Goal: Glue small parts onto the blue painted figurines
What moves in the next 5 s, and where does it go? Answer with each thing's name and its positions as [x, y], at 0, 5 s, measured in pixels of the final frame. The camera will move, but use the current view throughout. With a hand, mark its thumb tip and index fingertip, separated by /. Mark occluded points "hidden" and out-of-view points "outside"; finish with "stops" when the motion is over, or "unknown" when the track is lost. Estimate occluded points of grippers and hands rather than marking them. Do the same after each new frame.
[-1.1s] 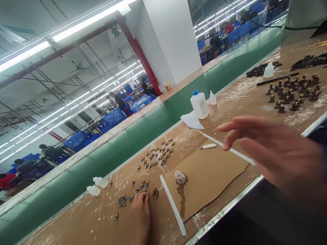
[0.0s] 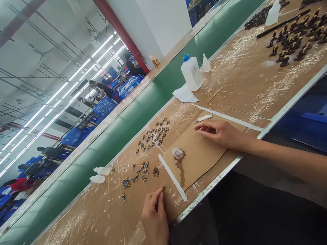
left hand: [162, 193]/[162, 190] [173, 150]/[171, 150]
right hand: [199, 132]/[195, 130] [192, 119]/[189, 120]

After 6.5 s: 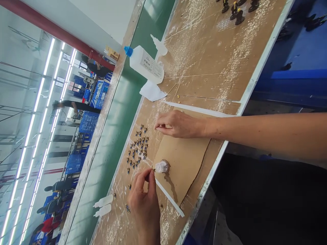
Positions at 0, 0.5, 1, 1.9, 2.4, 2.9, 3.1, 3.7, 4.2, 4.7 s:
small blue and gold figurine: [161, 206] [161, 206] [161, 206] [161, 206] [161, 206] [161, 207] [161, 207] [160, 207] [185, 241] outside
tiny thin brown figurine part: [154, 169] [155, 212] hidden hidden hidden hidden hidden hidden [179, 237] hidden
left hand: [153, 174]/[152, 171] [156, 215]/[154, 215] [158, 215]/[156, 214] [161, 212]/[158, 212] [160, 212]/[158, 212] [161, 209]/[160, 210] [161, 208]/[161, 210] [159, 210]/[160, 211] outside outside
right hand: [161, 128]/[159, 133] [160, 132]/[157, 134] [159, 132]/[157, 135] [160, 132]/[158, 136] [160, 132]/[158, 135] [160, 132]/[157, 135] [160, 132]/[158, 133] [157, 127]/[155, 128] [189, 241]/[186, 241] outside

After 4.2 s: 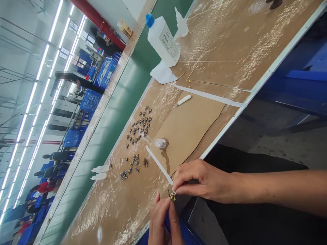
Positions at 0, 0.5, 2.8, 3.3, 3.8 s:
small blue and gold figurine: [173, 196] [184, 202] [199, 220] [205, 228] [190, 211]
left hand: [171, 205]/[170, 201] [181, 209]/[186, 210] unknown
right hand: [177, 194]/[174, 195] [189, 200]/[183, 200] [206, 218]/[199, 219] [211, 223]/[202, 222] [197, 211]/[191, 210]

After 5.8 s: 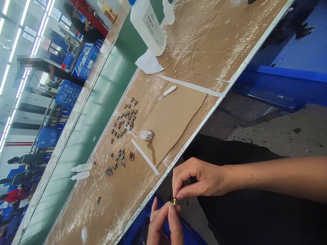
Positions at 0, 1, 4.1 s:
small blue and gold figurine: [174, 201] [168, 199] [165, 201]
left hand: [172, 208]/[171, 205] [168, 205]/[163, 204] [164, 196]/[165, 186]
right hand: [179, 200]/[175, 200] [176, 200]/[169, 196] [167, 204]/[163, 207]

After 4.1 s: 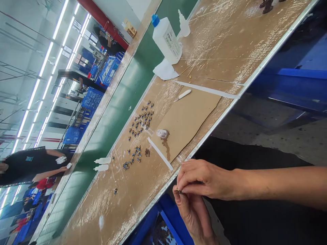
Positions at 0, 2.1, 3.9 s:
small blue and gold figurine: [180, 192] [182, 194] [155, 166]
right hand: [183, 191]/[179, 194] [187, 193]/[180, 194] [188, 149]/[184, 151]

